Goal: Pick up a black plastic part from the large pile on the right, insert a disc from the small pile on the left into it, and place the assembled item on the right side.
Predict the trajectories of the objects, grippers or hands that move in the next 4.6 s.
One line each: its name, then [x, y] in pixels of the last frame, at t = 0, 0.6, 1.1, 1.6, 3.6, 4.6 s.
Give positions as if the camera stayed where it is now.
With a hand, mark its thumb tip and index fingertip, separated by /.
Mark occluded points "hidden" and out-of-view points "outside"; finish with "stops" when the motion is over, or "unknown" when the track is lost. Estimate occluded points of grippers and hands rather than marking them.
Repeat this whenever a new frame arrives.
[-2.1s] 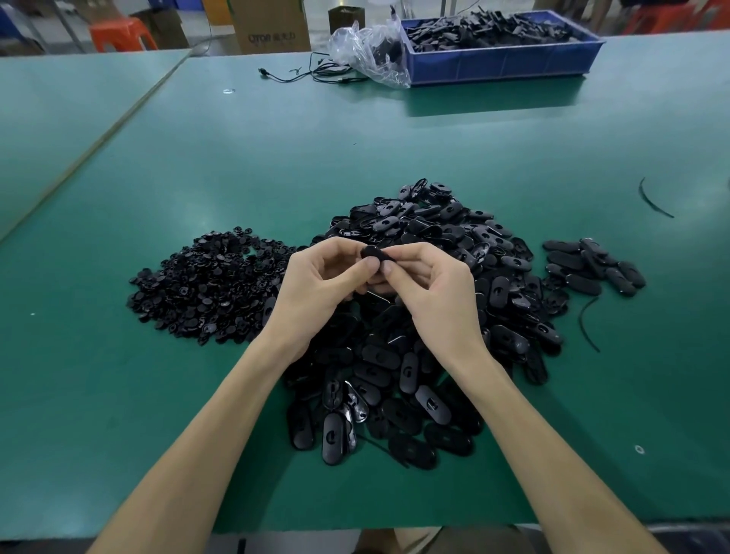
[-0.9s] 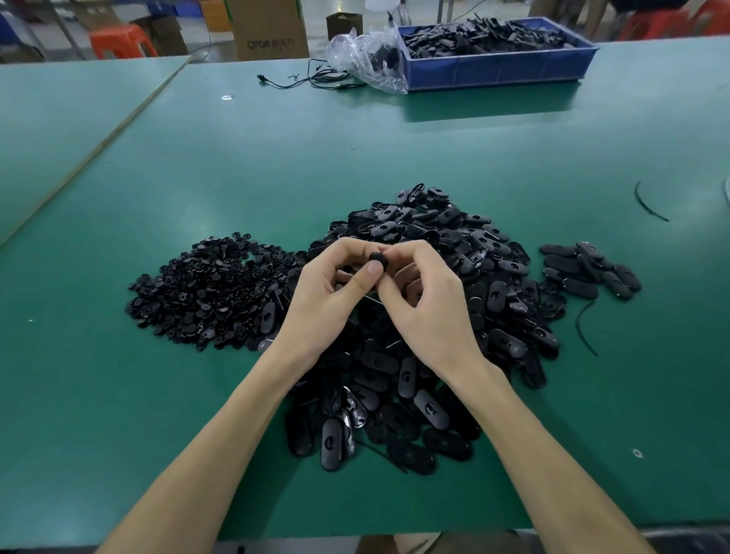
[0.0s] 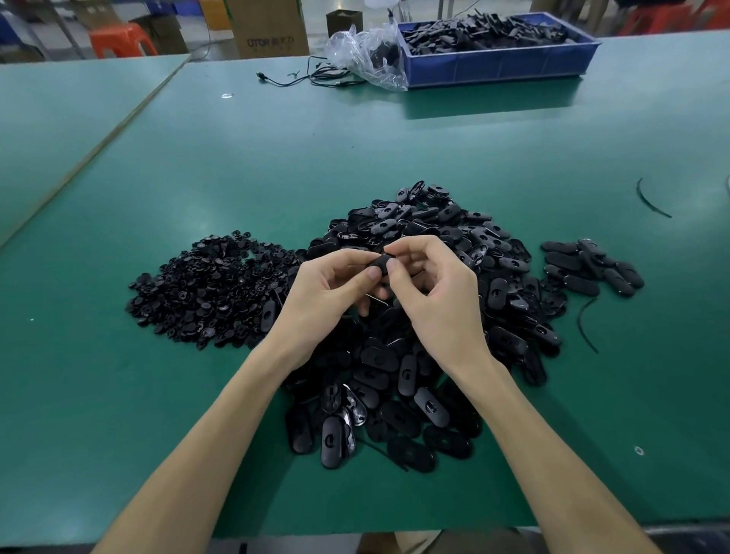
left hand: [373, 273]/[382, 265] [374, 278]/[383, 275] [376, 274]/[385, 272] [375, 275]/[386, 272] [428, 205]/[455, 192] [258, 252]/[251, 254]
right hand: [393, 263]/[389, 253] [388, 271]/[385, 260] [391, 270]/[390, 262] [392, 268]/[391, 260] [367, 298]/[370, 278] [381, 285]/[378, 282]

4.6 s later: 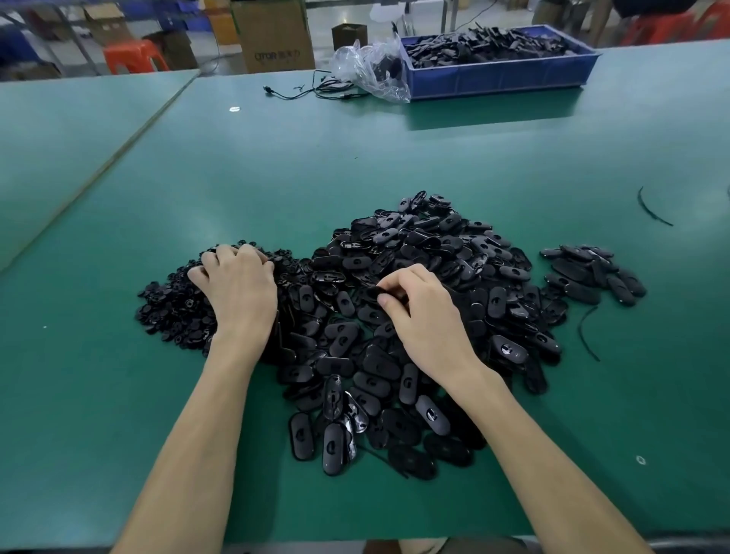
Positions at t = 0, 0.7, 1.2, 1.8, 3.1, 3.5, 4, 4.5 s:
black oval plastic shell: [384, 294] [390, 279] [396, 269] [395, 268] [395, 260] stops
left hand: [263, 261]/[256, 262] [307, 234]/[302, 238] [365, 248]/[367, 260] [360, 258]/[365, 252] [386, 266]/[386, 272] [386, 265]/[385, 274] [385, 264]/[384, 273] [384, 265]/[383, 259]
right hand: [382, 293]/[379, 290] [389, 283]/[384, 278] [408, 277]/[401, 254] [403, 276]/[404, 254] [400, 271]/[405, 254] [398, 274]/[402, 258] [398, 272]/[402, 255] [397, 269]/[397, 252]

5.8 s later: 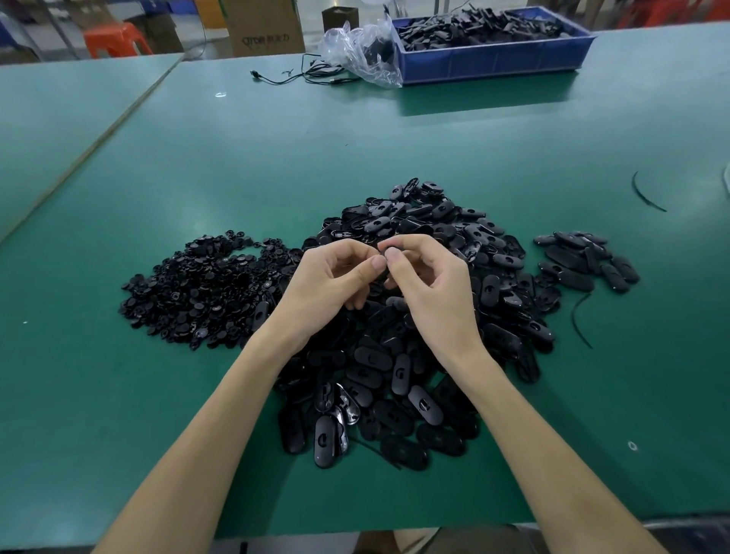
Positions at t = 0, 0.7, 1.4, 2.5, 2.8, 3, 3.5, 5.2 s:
left hand: [379, 257]/[379, 269] [373, 244]/[371, 260] [374, 248]/[383, 249] [371, 266]/[380, 271] [370, 269]/[377, 272] [370, 268]/[378, 272] [379, 266]/[387, 270] [397, 188]/[428, 177]
right hand: [393, 253]/[383, 246] [375, 264]/[386, 266] [384, 255]/[392, 259] [393, 259]/[391, 255] [384, 264]/[387, 258] [387, 262]/[387, 257] [395, 257]/[395, 253] [355, 297]/[367, 277]

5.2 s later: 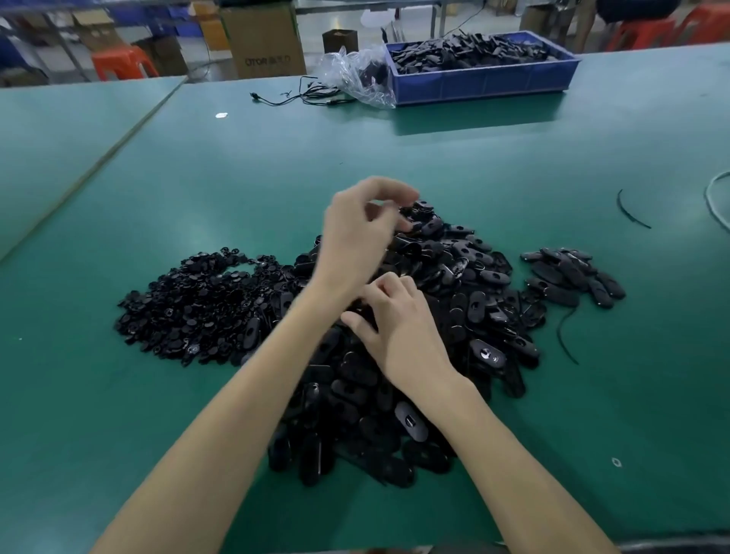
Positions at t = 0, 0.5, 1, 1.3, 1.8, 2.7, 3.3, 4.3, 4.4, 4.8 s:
black oval plastic shell: hidden [354, 306] [352, 307] [371, 299] [386, 278] [374, 264] [377, 263] [384, 270] stops
small black disc: hidden hidden hidden hidden [336, 253] [356, 261] [357, 265] [361, 266] hidden hidden
left hand: [385, 209]/[413, 199] [256, 268]/[251, 260] [259, 266]/[256, 269] [250, 261]/[249, 267] [334, 265]/[339, 252] [350, 269]/[353, 257] [348, 268]/[356, 261] [358, 272]/[357, 265] [357, 272]/[356, 267] [363, 277]/[363, 274]
right hand: [346, 313]/[358, 294] [353, 310]/[354, 292] [361, 308]/[361, 310] [365, 298]/[364, 301] [382, 277]/[380, 264] [382, 277]/[385, 256] [384, 279]/[390, 253] [386, 273]/[394, 257] stops

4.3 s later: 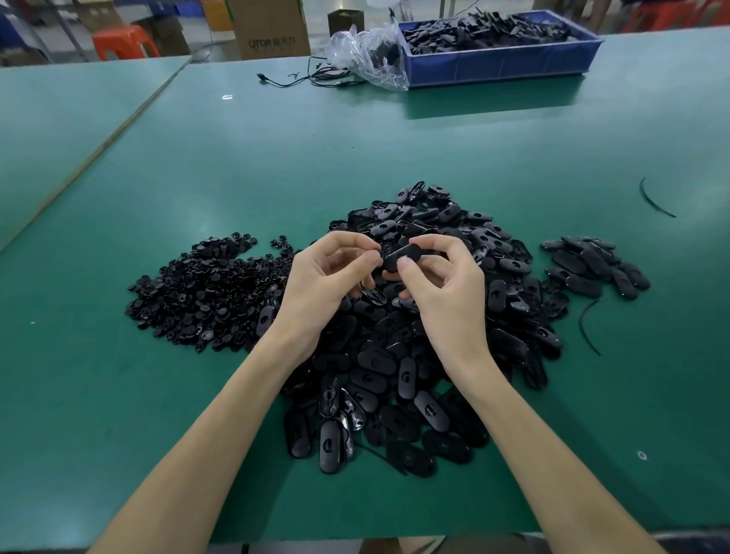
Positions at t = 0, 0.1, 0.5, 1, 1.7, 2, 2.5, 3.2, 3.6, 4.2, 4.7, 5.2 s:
black oval plastic shell: [401, 257] [401, 258] [397, 257] [392, 263] [388, 258] [391, 257] [373, 259] [384, 265] [385, 270] [384, 271] [381, 275] [376, 278]
left hand: [375, 258]/[373, 252] [374, 258]/[372, 253] [379, 264]/[379, 260] [380, 269]/[378, 262] [379, 270]/[375, 261] [382, 269]/[376, 261] [372, 253]/[375, 256] [378, 266]/[385, 255] [376, 271]/[384, 262] [373, 276]/[385, 259] [374, 279]/[386, 263] [371, 282]/[383, 271]
right hand: [404, 260]/[412, 244] [407, 260]/[414, 247] [406, 260]/[410, 249] [393, 270]/[398, 257] [394, 263]/[393, 254] [394, 260]/[396, 253] [380, 270]/[385, 268] [395, 255]/[396, 256] [391, 261]/[395, 256] [394, 258]/[394, 258] [389, 264]/[390, 263] [387, 269]/[387, 266]

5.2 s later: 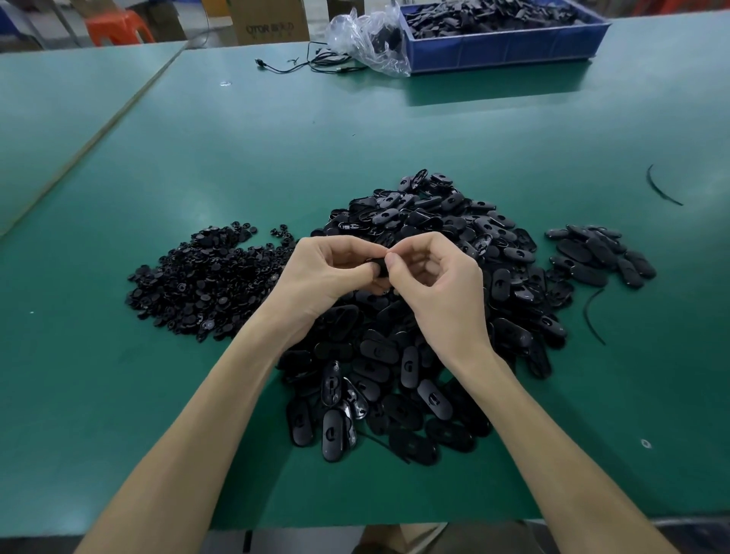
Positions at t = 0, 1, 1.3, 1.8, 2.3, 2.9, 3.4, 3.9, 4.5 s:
black oval plastic shell: [380, 267] [383, 267] [395, 210] [607, 240] hidden hidden hidden hidden hidden
black oval plastic shell: hidden hidden hidden hidden hidden hidden [386, 287] [380, 271] [387, 254]
small black disc: hidden hidden hidden hidden hidden hidden hidden [271, 232] [338, 234]
left hand: [374, 271]/[387, 260] [375, 271]/[385, 257] [385, 220]/[393, 206] [582, 237]/[586, 234] [573, 226]/[591, 195] [261, 240]/[264, 224] [273, 252]/[271, 251] [262, 229]/[262, 233] [333, 240]/[334, 230]
right hand: [391, 258]/[391, 255] [394, 255]/[393, 254] [394, 255]/[388, 250] [371, 296]/[370, 268] [371, 302]/[366, 272] [376, 285]/[383, 263] [377, 286]/[382, 278] [394, 270]/[388, 277] [409, 250]/[398, 264]

